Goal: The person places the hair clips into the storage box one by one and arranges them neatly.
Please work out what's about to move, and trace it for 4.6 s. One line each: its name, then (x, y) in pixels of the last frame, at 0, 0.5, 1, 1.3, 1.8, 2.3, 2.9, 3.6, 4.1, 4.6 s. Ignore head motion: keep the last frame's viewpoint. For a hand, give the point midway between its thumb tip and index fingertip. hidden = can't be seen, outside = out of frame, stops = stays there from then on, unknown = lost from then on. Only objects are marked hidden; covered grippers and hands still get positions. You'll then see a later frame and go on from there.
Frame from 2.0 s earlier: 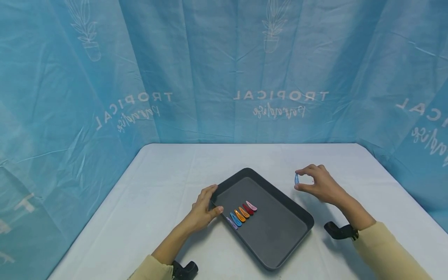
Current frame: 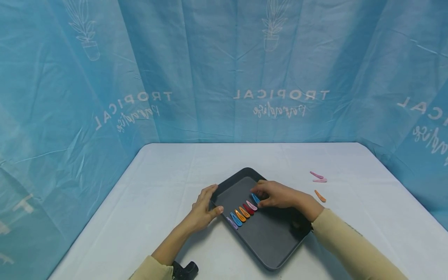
right hand: (248, 199) (248, 201) (248, 202) (248, 203) (248, 202) (253, 190) (281, 179) (308, 188) (313, 195) (312, 195)

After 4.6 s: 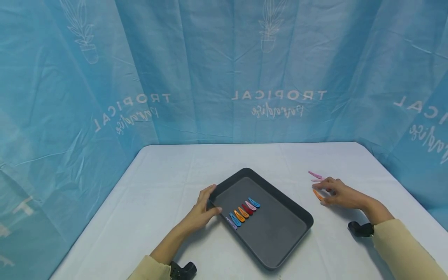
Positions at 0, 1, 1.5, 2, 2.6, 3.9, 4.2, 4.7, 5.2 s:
orange snap hair clip: (318, 195) (318, 195) (319, 193) (300, 178) (273, 184) (259, 199) stops
right hand: (310, 194) (310, 195) (311, 191) (290, 178) (266, 182) (251, 197) stops

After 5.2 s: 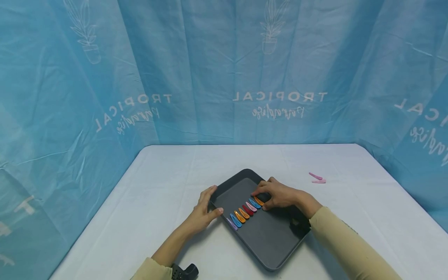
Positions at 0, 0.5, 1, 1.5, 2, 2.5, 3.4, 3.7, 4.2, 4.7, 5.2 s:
right hand: (251, 201) (251, 201) (262, 182) (286, 171) (306, 173) (313, 179) (314, 183) (314, 181) stops

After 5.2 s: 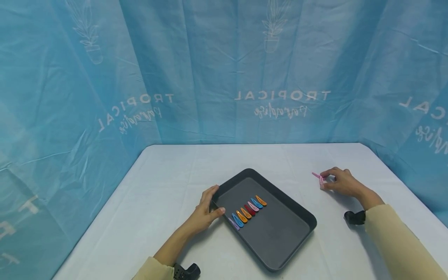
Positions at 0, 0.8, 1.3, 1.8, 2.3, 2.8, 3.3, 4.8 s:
light pink snap hair clip: (321, 181) (300, 170) (281, 175) (267, 185) (264, 193) (265, 197) stops
right hand: (314, 181) (294, 170) (274, 175) (260, 184) (258, 192) (258, 196) (258, 198) (280, 170)

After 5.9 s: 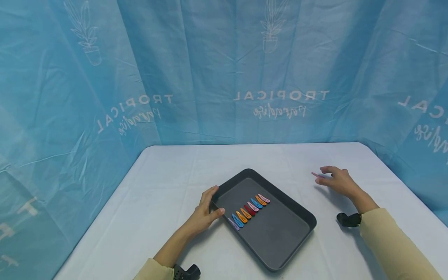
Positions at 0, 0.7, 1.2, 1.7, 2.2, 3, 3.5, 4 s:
darker pink snap hair clip: (318, 176) (319, 176) (318, 176) (319, 174) (318, 175) (310, 167) (295, 162) (276, 171)
right hand: (312, 175) (310, 179) (312, 176) (312, 175) (312, 175) (304, 168) (288, 162) (269, 171)

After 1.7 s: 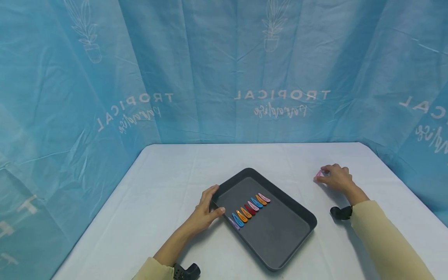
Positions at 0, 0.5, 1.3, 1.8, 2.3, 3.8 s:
darker pink snap hair clip: (319, 174) (319, 175) (311, 167) (296, 162) (277, 170) (268, 194)
right hand: (312, 175) (312, 175) (305, 168) (289, 162) (270, 170) (261, 194)

